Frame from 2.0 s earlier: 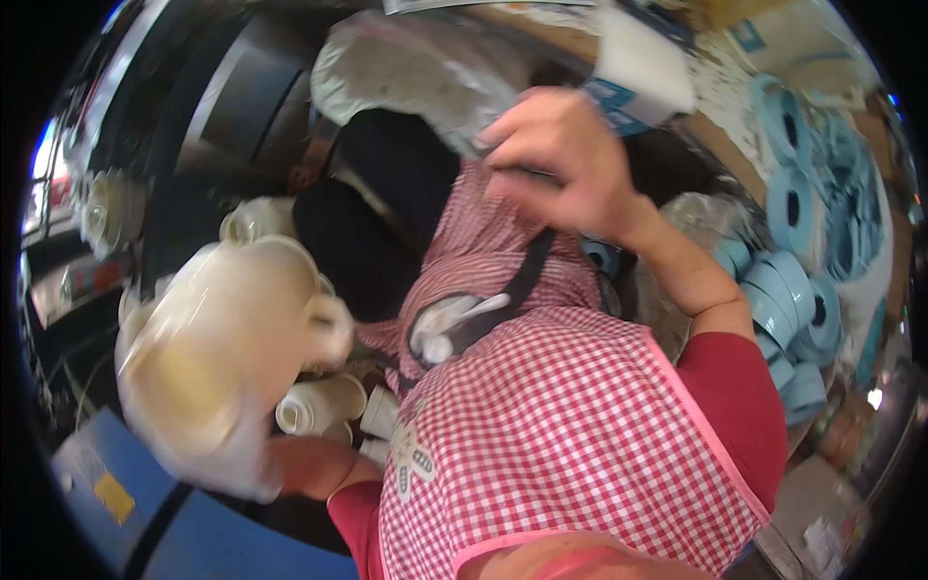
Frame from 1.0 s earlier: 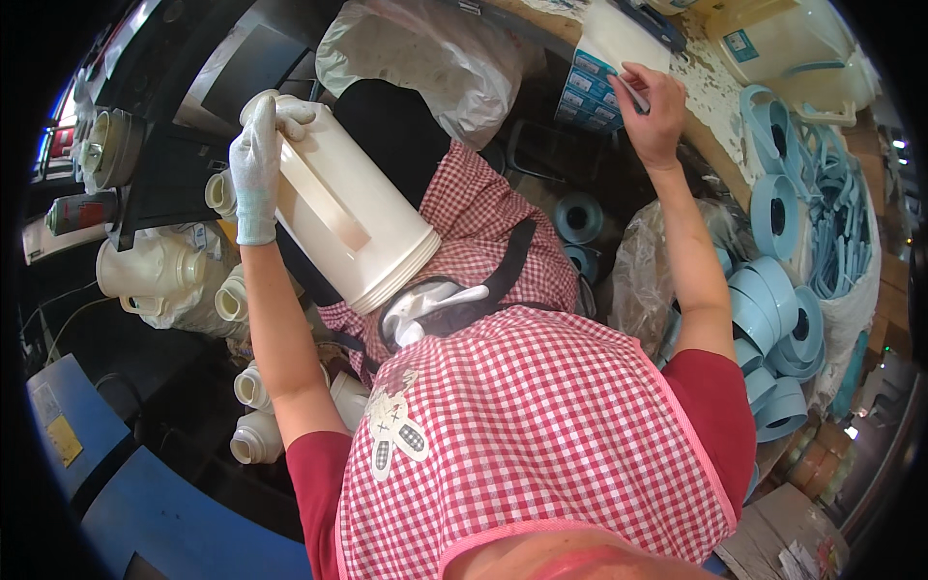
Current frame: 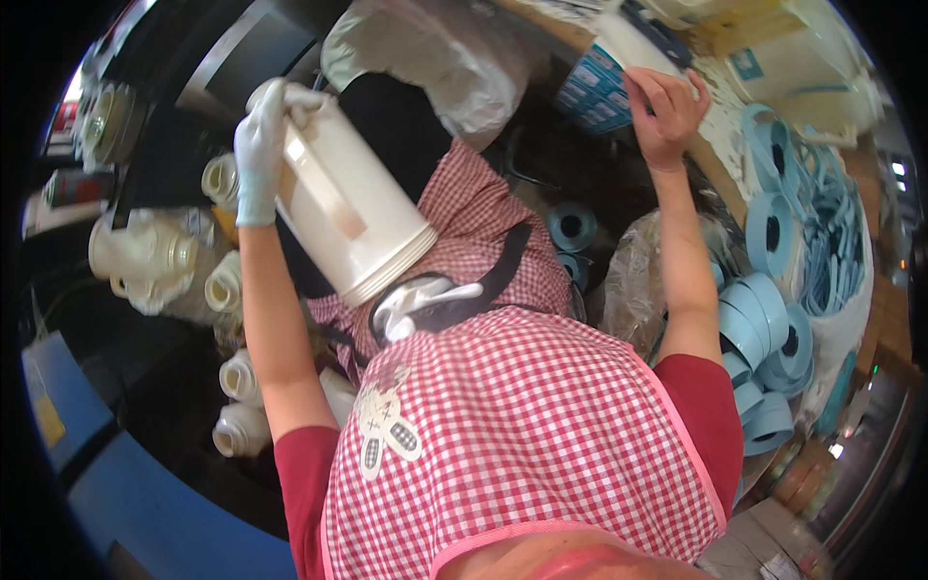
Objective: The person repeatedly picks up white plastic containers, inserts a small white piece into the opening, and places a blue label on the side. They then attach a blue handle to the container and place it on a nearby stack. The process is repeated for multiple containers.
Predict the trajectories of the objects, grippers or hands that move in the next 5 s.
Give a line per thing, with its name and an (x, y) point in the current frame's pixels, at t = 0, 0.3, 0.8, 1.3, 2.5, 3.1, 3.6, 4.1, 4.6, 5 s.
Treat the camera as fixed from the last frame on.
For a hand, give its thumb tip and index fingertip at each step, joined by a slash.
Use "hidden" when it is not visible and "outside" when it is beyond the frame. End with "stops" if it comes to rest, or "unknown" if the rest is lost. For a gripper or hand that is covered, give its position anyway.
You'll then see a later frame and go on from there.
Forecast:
white plastic jug with handle: (345, 196) (351, 196) (351, 208) (343, 184) (341, 188) (300, 173) (329, 190) (328, 178) stops
blue barcode label: (638, 84) (498, 219) (402, 227) (403, 243) hidden hidden hidden hidden hidden hidden
small blue logo sticker: hidden hidden hidden hidden hidden (253, 139) (273, 161) (279, 153) stops
small trimming knife: hidden hidden hidden hidden hidden (349, 174) (339, 111) (426, 53) hidden hidden
left hand: (280, 83)/(311, 96) (289, 82)/(318, 92) (268, 93)/(305, 92) (252, 101)/(260, 88) (275, 76)/(278, 94) (291, 173)/(294, 157) (296, 163)/(287, 170) (251, 204)/(244, 216) unknown
right hand: (628, 81)/(631, 76) (524, 221)/(522, 210) (406, 220)/(409, 198) (339, 207)/(340, 190) outside (340, 191)/(308, 162) (309, 142)/(326, 135) (399, 64)/(429, 46) unknown

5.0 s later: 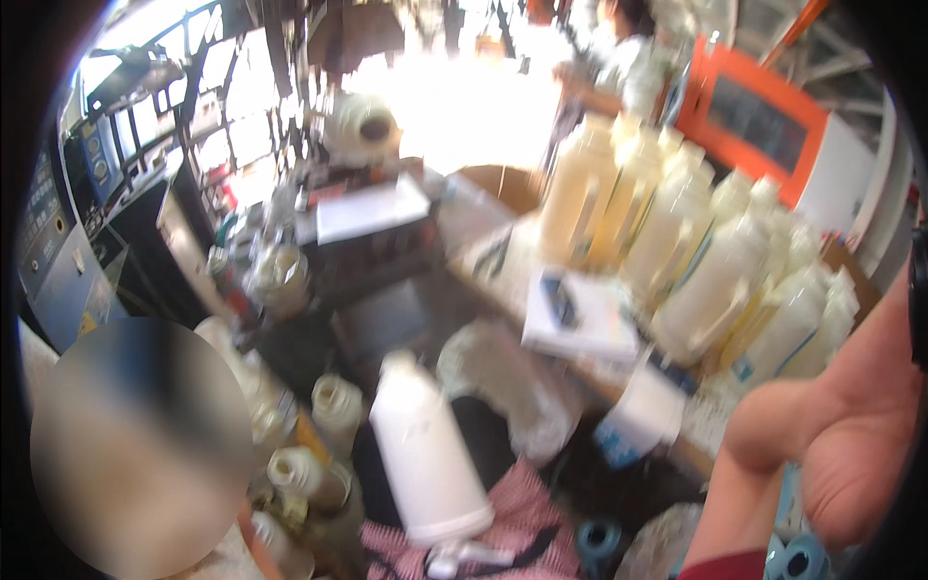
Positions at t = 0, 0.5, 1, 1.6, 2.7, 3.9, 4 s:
white plastic jug with handle: (428, 452) (428, 452) (428, 452) (428, 452) (806, 404) (777, 326) (777, 326)
small blue logo sticker: (422, 428) (422, 428) hidden hidden (809, 412) hidden hidden
left hand: (363, 401)/(362, 335) (321, 390)/(328, 332) (157, 490)/(136, 418) (354, 412)/(344, 381) (483, 323)/(493, 294) unknown
right hand: (664, 473)/(635, 458) (691, 458)/(679, 456) (758, 517)/(759, 550) (443, 363)/(453, 332) (899, 338)/(898, 328) (450, 399)/(465, 403) (461, 399)/(474, 404)

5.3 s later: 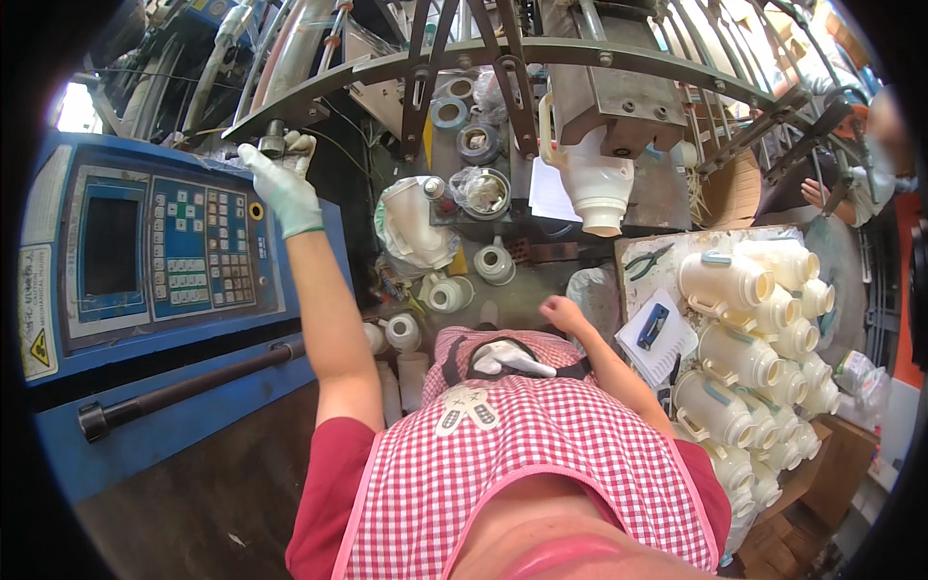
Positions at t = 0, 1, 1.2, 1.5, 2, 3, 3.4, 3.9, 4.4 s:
metal machine adjustment knob: (273, 142) (269, 139) (282, 130) (302, 134) hidden hidden (311, 137) (287, 137) (280, 138)
left hand: (242, 145)/(276, 126) (237, 141)/(271, 124) (249, 137)/(283, 120) (309, 158)/(307, 162) (320, 100)/(304, 98) (377, 142)/(398, 139) (275, 117)/(265, 126) (267, 142)/(289, 138) (237, 191)/(243, 164)
right hand: (538, 307)/(543, 309) (500, 297)/(504, 300) (399, 206)/(398, 204) (315, 144)/(323, 126) (306, 127)/(277, 138) (235, 200)/(243, 183) (331, 122)/(318, 143) (289, 131)/(307, 140) (307, 156)/(311, 158)

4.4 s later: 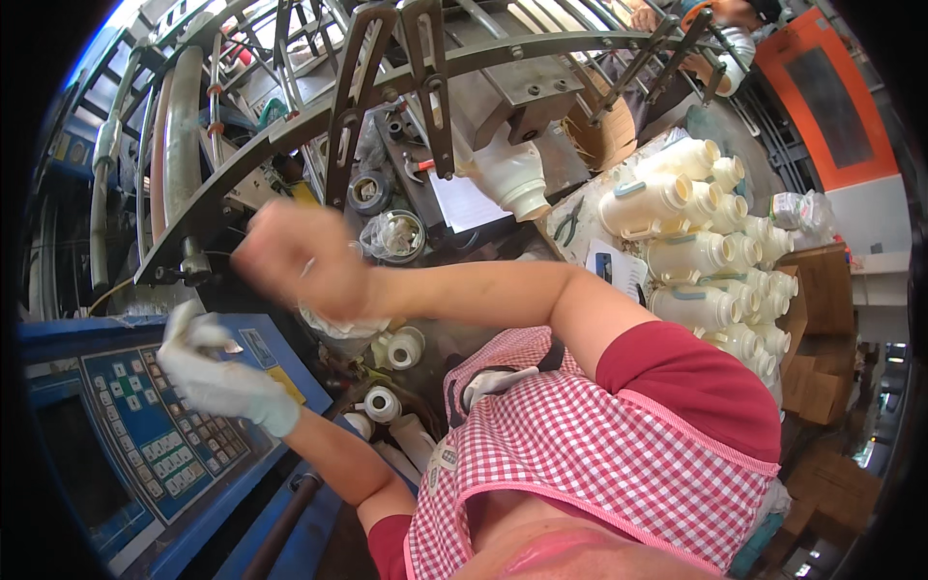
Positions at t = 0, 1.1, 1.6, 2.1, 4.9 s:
metal machine adjustment knob: (194, 267) (192, 241) (214, 258) (196, 263) hidden
left hand: (174, 349)/(165, 316) (222, 255)/(253, 243) (186, 238)/(173, 220) (178, 285)/(196, 275) unknown
right hand: (233, 274)/(236, 275) (169, 326)/(151, 312) (243, 225)/(233, 252) (200, 251)/(227, 251) (502, 201)/(515, 197)

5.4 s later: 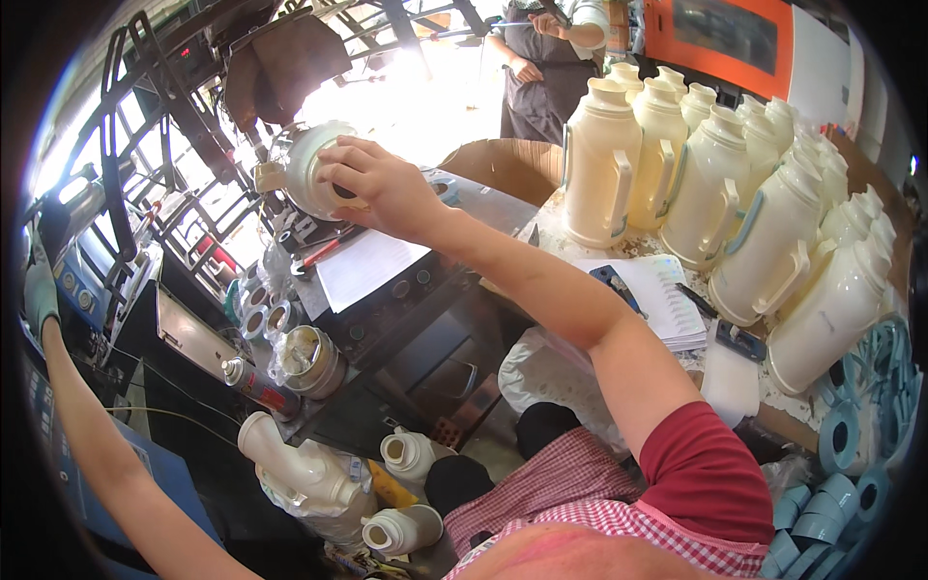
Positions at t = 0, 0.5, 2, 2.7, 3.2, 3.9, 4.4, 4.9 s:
white plastic jug with handle: (826, 319) (826, 319) (826, 319) (826, 319) (826, 319) (826, 319) (837, 332) (853, 400)
white plastic jug with handle: (316, 171) (320, 165) (312, 172) (303, 178) (376, 256) (687, 237) (685, 215) (685, 215)
right hand: (336, 207)/(319, 176) (337, 207)/(322, 174) (354, 199)/(326, 181) (383, 183)/(356, 190) (471, 208)/(434, 166) (679, 116)/(681, 107) (874, 254)/(874, 234) unknown

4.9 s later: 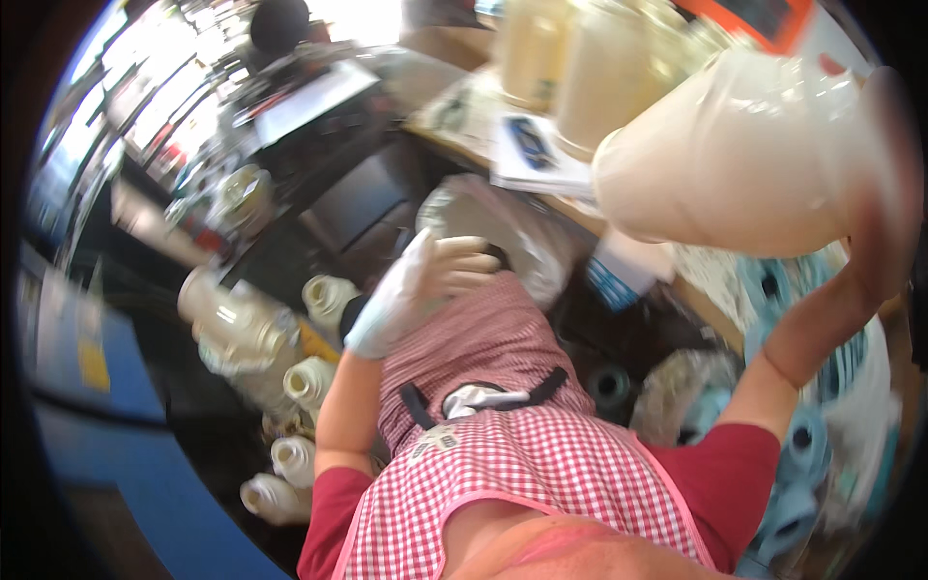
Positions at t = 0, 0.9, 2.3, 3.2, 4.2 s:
white plastic jug with handle: (740, 159) (287, 22) (296, 30) (277, 33) (255, 37)
left hand: (430, 236)/(478, 246) (309, 94)/(359, 84) (313, 23)/(297, 13) (308, 42)/(300, 5) (351, 166)/(319, 131)
right hand: (832, 171)/(853, 78) (406, 43)/(377, 34) (382, 147)/(378, 136) (372, 168)/(369, 159) (453, 272)/(453, 264)

